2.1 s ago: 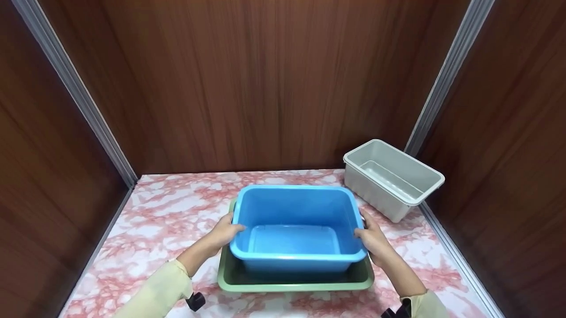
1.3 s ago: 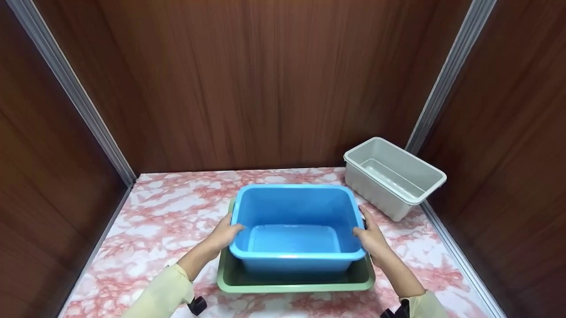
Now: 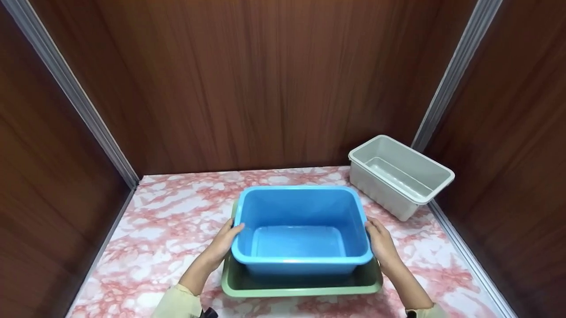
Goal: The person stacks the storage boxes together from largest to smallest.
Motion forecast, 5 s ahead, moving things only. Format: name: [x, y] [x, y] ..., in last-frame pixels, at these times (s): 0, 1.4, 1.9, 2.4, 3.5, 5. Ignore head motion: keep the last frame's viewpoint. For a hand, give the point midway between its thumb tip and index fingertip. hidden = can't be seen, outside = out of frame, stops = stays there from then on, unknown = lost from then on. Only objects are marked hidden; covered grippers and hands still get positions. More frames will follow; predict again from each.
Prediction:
left hand: [248, 217] [233, 242] [237, 251] [242, 251] [239, 248] [239, 248]
right hand: [369, 217] [371, 245] [373, 247] [372, 245] [414, 206] [401, 207]

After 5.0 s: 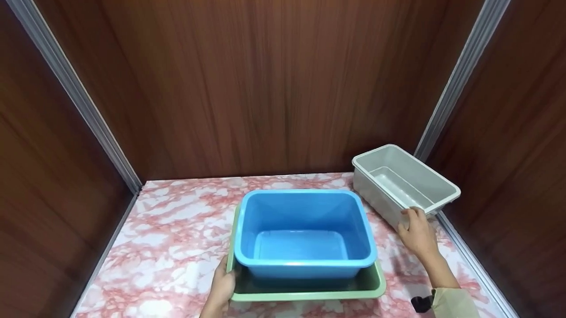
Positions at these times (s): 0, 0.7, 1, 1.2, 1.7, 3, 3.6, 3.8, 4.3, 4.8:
light gray plastic storage box: [402, 186] [402, 188] [402, 190] [403, 191] [404, 196] [405, 206] stops
right hand: [406, 214] [401, 217] [398, 218] [398, 221] [395, 224] [393, 239] [394, 240] [395, 241] [398, 244] [402, 240]

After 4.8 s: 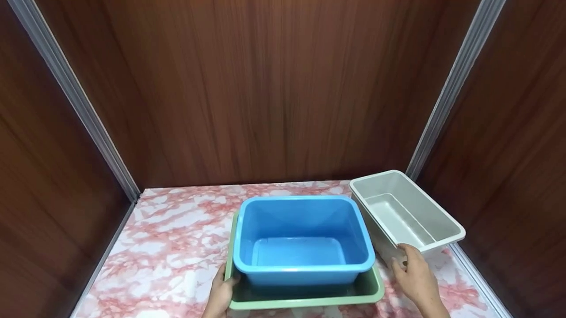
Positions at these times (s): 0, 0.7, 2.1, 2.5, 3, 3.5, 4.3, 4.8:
right hand: [400, 248] [418, 238] [418, 245] [418, 247] [412, 251] [411, 252] stops

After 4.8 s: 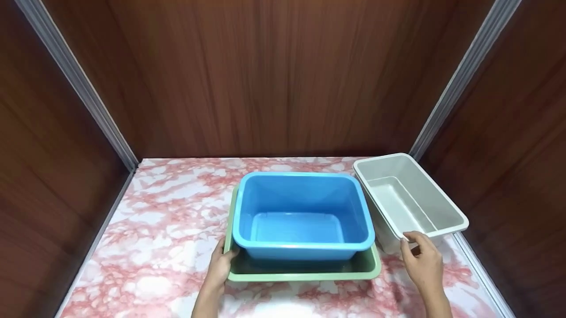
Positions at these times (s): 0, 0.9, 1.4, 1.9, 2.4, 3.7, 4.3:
light gray plastic storage box: [407, 201] [407, 203] [408, 207] [409, 209] [410, 212] [413, 216] [413, 216]
left hand: [239, 237] [240, 236] [241, 236] [241, 237] [241, 236] [238, 236] [241, 174]
right hand: [408, 234] [407, 235] [410, 240] [413, 245] [415, 249] [448, 250] [453, 248]

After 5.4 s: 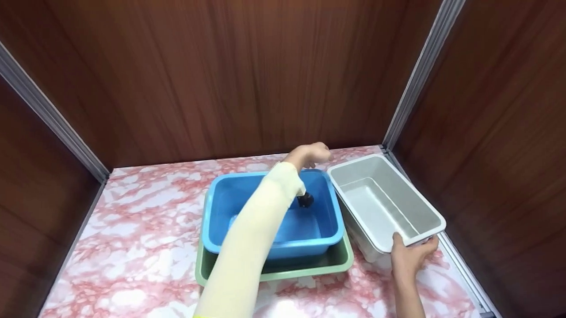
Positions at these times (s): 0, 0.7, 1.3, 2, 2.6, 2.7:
light gray plastic storage box: [383, 206] [382, 206] [383, 205] [396, 193] [413, 164] [414, 156]
left hand: [336, 154] [347, 162] [351, 165] [360, 156] [359, 134] [357, 126]
right hand: [422, 231] [417, 235] [416, 235] [430, 228] [452, 202] [455, 193]

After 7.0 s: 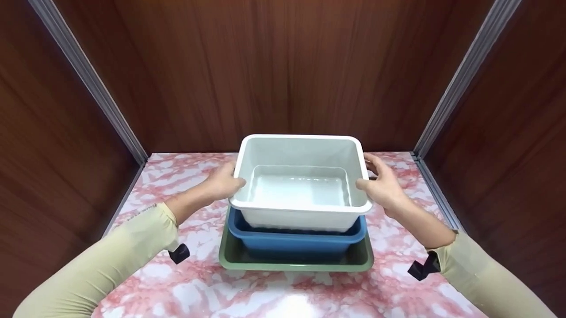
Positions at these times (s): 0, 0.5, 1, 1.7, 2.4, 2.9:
light gray plastic storage box: [301, 182] [300, 186] [299, 189] [298, 195] [297, 199] [297, 200]
left hand: [250, 170] [251, 172] [250, 175] [250, 181] stops
right hand: [363, 166] [362, 171] [360, 176] [358, 182] [356, 186] [355, 189]

